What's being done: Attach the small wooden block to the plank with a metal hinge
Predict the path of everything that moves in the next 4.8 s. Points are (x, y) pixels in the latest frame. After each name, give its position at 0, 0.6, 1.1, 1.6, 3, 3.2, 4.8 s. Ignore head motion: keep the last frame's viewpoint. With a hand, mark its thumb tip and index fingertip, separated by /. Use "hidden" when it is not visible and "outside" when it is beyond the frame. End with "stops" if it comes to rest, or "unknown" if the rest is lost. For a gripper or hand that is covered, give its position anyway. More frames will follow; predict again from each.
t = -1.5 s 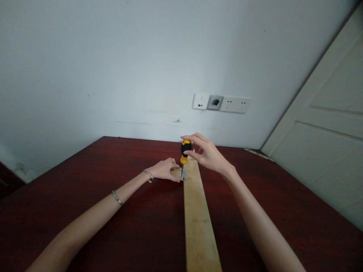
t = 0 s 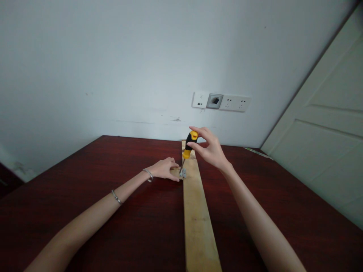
yellow and black screwdriver: (188, 151) (213, 155) (208, 167) (206, 167) (211, 161) (214, 159) (193, 141)
left hand: (179, 182)/(180, 168) (179, 184)/(180, 162) (182, 158)/(178, 162) (188, 161)/(184, 164) (187, 154)/(184, 152) stops
right hand: (189, 144)/(189, 128) (213, 137)/(214, 140) (200, 152)/(200, 153) (197, 153)/(196, 154) (202, 146)/(201, 147) (206, 142)/(205, 142) (192, 137)/(198, 120)

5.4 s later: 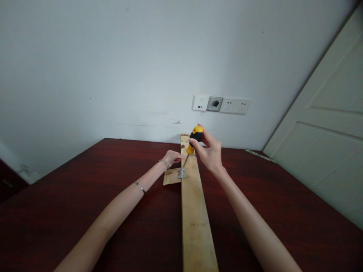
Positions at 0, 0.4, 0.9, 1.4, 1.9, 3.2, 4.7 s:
right hand: (191, 141)/(196, 125) (190, 142)/(196, 125) (189, 142)/(194, 125) (189, 143)/(194, 126) (188, 144)/(193, 126) (188, 143)/(188, 128) (189, 141)/(186, 127)

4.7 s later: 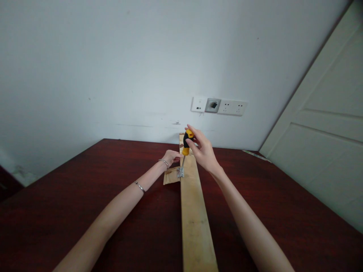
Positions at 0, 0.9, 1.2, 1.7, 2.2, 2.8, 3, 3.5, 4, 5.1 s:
right hand: (188, 141)/(185, 127) (186, 141)/(185, 130) (191, 139)/(186, 127) (186, 141)/(184, 129) (184, 143)/(187, 130) (187, 143)/(186, 124) (184, 145)/(188, 128) (183, 145)/(185, 131) (183, 149)/(184, 129) (181, 147)/(186, 130)

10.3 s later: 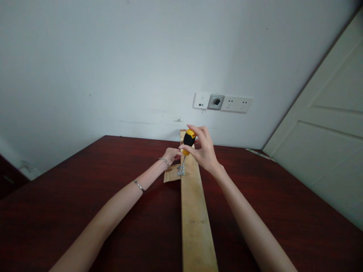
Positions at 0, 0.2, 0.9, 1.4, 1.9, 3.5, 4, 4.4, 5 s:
yellow and black screwdriver: (188, 147) (187, 147) (186, 145) (185, 145) (190, 140) (190, 150) (189, 152) stops
right hand: (182, 146)/(187, 125) (181, 147)/(188, 123) (184, 144)/(186, 126) (185, 146)/(185, 126) (187, 143)/(192, 121) (187, 151)/(193, 132) (185, 152)/(191, 134) (190, 149)/(187, 134) (188, 148)/(187, 135)

